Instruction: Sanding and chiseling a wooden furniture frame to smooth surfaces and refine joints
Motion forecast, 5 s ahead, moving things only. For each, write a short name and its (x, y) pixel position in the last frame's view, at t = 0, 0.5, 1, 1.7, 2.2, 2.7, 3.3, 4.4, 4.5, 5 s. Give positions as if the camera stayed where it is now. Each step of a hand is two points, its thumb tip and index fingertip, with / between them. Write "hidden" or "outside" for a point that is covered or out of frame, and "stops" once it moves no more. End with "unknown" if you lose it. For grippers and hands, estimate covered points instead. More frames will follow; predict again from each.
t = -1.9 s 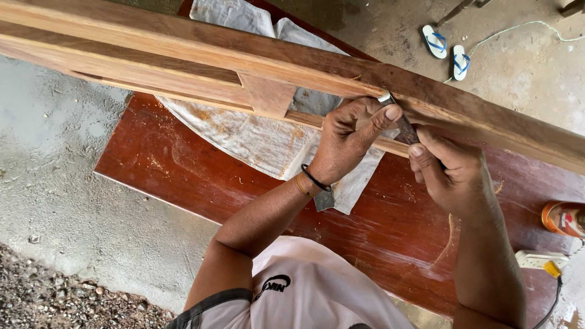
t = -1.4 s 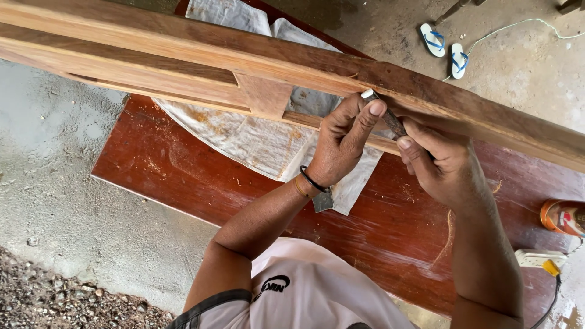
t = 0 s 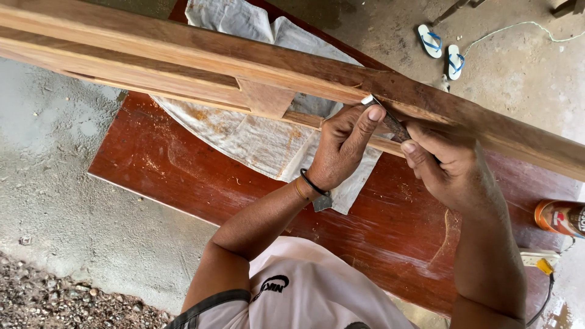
metal chisel with dark handle: (400, 132) (389, 128) (458, 159) (421, 143) (419, 137) (417, 134) (410, 145) (405, 132) stops
wooden furniture frame: (294, 78) (292, 80) (297, 83) (304, 82) (305, 78) (309, 77) (306, 75) (304, 74) stops
left hand: (377, 113)/(386, 131) (364, 110)/(354, 136) (389, 113)/(387, 131) (399, 124)/(398, 120) (397, 117)/(398, 122) (396, 115)/(396, 121) (369, 93)/(376, 109) (388, 114)/(379, 114) stops
right hand: (405, 142)/(405, 152) (397, 138)/(394, 150) (453, 169)/(440, 155) (425, 157)/(420, 169) (423, 146)/(416, 144) (419, 142)/(412, 147) (410, 154)/(399, 157) (404, 142)/(399, 153) stops

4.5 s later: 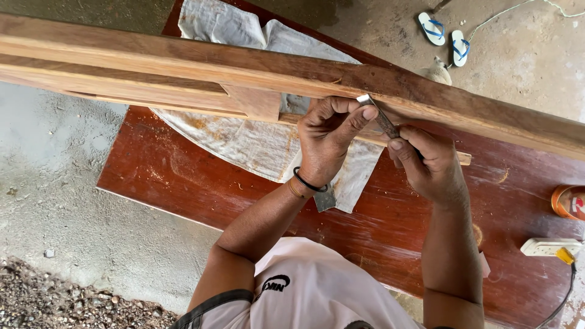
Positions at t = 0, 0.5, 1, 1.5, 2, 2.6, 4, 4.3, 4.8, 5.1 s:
metal chisel with dark handle: (390, 131) (389, 132) (382, 128) (379, 126) (389, 131) (374, 126) (363, 145) (337, 141) (325, 146) (298, 142)
wooden furniture frame: (283, 80) (280, 82) (281, 80) (284, 80) (281, 81) (284, 81) (284, 87) (284, 86) (307, 112) (319, 107)
left hand: (370, 113)/(362, 113) (371, 112)/(363, 114) (358, 108)/(354, 113) (352, 107)/(348, 117) (370, 114)/(360, 115) (345, 107)/(346, 119) (353, 120)/(352, 118) (342, 132)/(338, 111) (361, 109)/(348, 110) (359, 123)/(384, 88)
right hand: (393, 139)/(388, 153) (390, 140)/(385, 155) (387, 139)/(386, 156) (383, 134)/(382, 151) (390, 139)/(384, 155) (378, 135)/(376, 149) (356, 155)/(350, 142) (334, 144)/(334, 135) (325, 148)/(326, 138) (303, 146)/(304, 135)

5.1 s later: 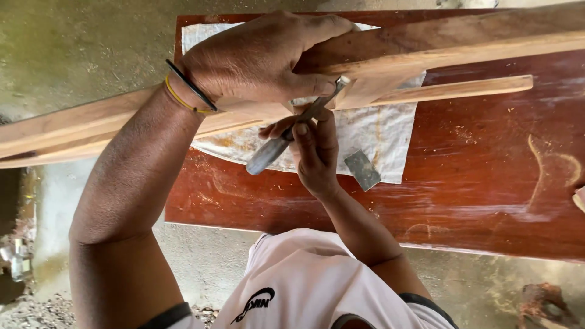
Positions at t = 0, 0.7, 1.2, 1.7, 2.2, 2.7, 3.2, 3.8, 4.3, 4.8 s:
metal chisel with dark handle: (295, 127) (292, 114) (291, 113) (293, 112) (302, 106) (297, 110) (319, 100) (380, 108) (429, 99) (464, 79)
wooden furniture frame: (297, 84) (287, 78) (293, 70) (294, 70) (299, 65) (301, 68) (310, 63) (286, 57) (315, 48) (320, 50)
left hand: (342, 84)/(359, 38) (339, 76)/(353, 31) (327, 72)/(351, 39) (337, 72)/(349, 39) (348, 67)/(338, 47) (340, 71)/(346, 37) (365, 64)/(343, 39) (340, 45)/(343, 30) (437, 23)/(406, 4) (392, 35)/outside
right hand: (301, 129)/(299, 118) (299, 114)/(297, 100) (297, 114)/(293, 103) (300, 113)/(296, 103) (311, 108)/(307, 94) (304, 111)/(300, 100) (326, 103)/(321, 91) (387, 111)/(387, 97) (435, 102)/(433, 80) (461, 87)/(455, 92)

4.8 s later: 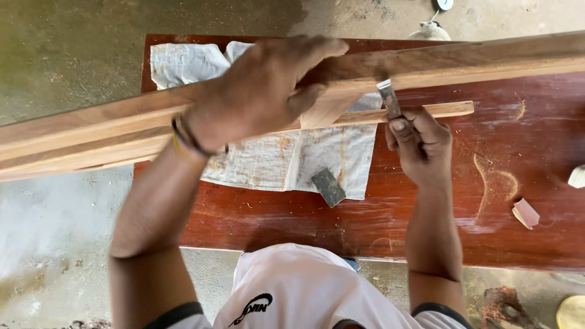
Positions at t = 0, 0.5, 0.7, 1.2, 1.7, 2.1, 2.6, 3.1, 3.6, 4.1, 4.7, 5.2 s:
metal chisel with dark handle: (397, 117) (422, 86) (422, 80) (404, 107) (402, 115) (401, 116) (404, 116) (405, 119) (405, 118) (407, 120) (381, 114) (426, 115)
wooden furniture frame: (261, 96) (238, 100) (237, 98) (243, 100) (249, 107) (242, 110) (240, 111) (239, 114) (240, 114) (238, 113) (240, 112) (256, 110)
left hand: (324, 85)/(339, 48) (304, 130)/(290, 126) (342, 139)/(312, 107) (372, 112)/(362, 102) (376, 112)/(370, 114) (374, 114)/(369, 108) (374, 113)/(368, 111) (374, 117)/(365, 116) (372, 115)/(364, 114) (373, 116)/(372, 117) (353, 113)/(358, 119) (385, 114)/(374, 123)
right hand: (394, 124)/(390, 127) (423, 92)/(431, 46) (424, 88)/(427, 41) (406, 115)/(409, 115) (407, 117)/(409, 122) (406, 119)/(414, 130) (415, 119)/(420, 125) (412, 123)/(422, 132) (409, 123)/(418, 130) (415, 124)/(425, 136) (386, 118)/(402, 130) (430, 116)/(434, 120)

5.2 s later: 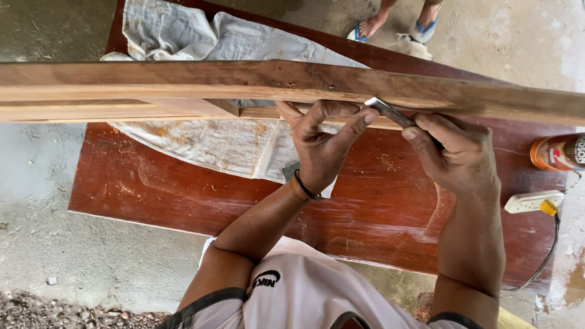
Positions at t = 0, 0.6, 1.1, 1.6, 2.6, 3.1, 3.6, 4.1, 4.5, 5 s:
metal chisel with dark handle: (408, 124) (398, 120) (407, 121) (406, 120) (388, 115) (379, 115) (411, 122) (399, 121) (388, 120) (394, 125)
wooden furniture frame: (242, 87) (240, 83) (238, 83) (239, 82) (230, 82) (232, 82) (231, 87) (232, 90) (227, 90) (227, 92)
left hand: (371, 116)/(360, 123) (366, 111)/(358, 111) (370, 114)/(358, 114) (369, 112)/(358, 117) (351, 108)/(349, 108) (345, 105)/(341, 109) (362, 118)/(355, 118) (364, 119)/(355, 122) (357, 117)/(351, 122) (361, 120)/(348, 124)
right hand: (411, 126)/(413, 130) (400, 122)/(403, 123) (411, 126)/(413, 121) (409, 123)/(409, 115) (392, 118)/(396, 121) (378, 119)/(380, 123) (416, 133)/(413, 129) (407, 128)/(423, 146) (396, 129)/(409, 147) (401, 133)/(423, 153)

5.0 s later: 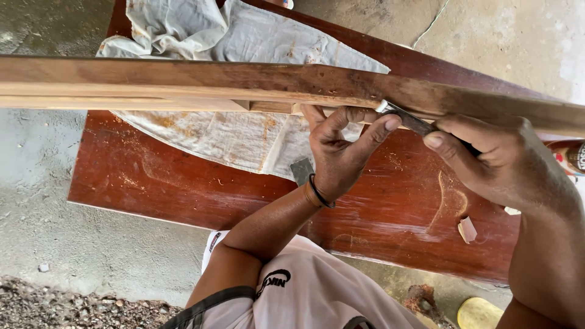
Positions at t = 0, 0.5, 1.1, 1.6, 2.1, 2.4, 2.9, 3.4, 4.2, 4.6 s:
metal chisel with dark handle: (428, 130) (419, 126) (436, 130) (423, 129) (409, 127) (402, 127) (396, 126) (381, 115) (385, 121) (375, 120)
wooden furniture frame: (253, 86) (252, 84) (255, 83) (254, 84) (240, 83) (244, 85) (238, 84) (231, 85) stops
left hand: (394, 123)/(380, 126) (387, 120)/(380, 121) (392, 122)/(380, 124) (390, 121)/(382, 121) (382, 121)/(375, 126) (376, 122)/(371, 125) (369, 119)/(368, 125) (339, 113)/(351, 134) (355, 108)/(348, 123) (343, 104)/(312, 141)
right hand: (434, 138)/(455, 159) (425, 131)/(450, 158) (440, 139)/(440, 145) (429, 138)/(445, 161) (414, 133)/(426, 152) (410, 134)/(428, 158) (402, 135)/(406, 148) (385, 135)/(389, 147) (392, 129)/(393, 138) (380, 129)/(384, 139)

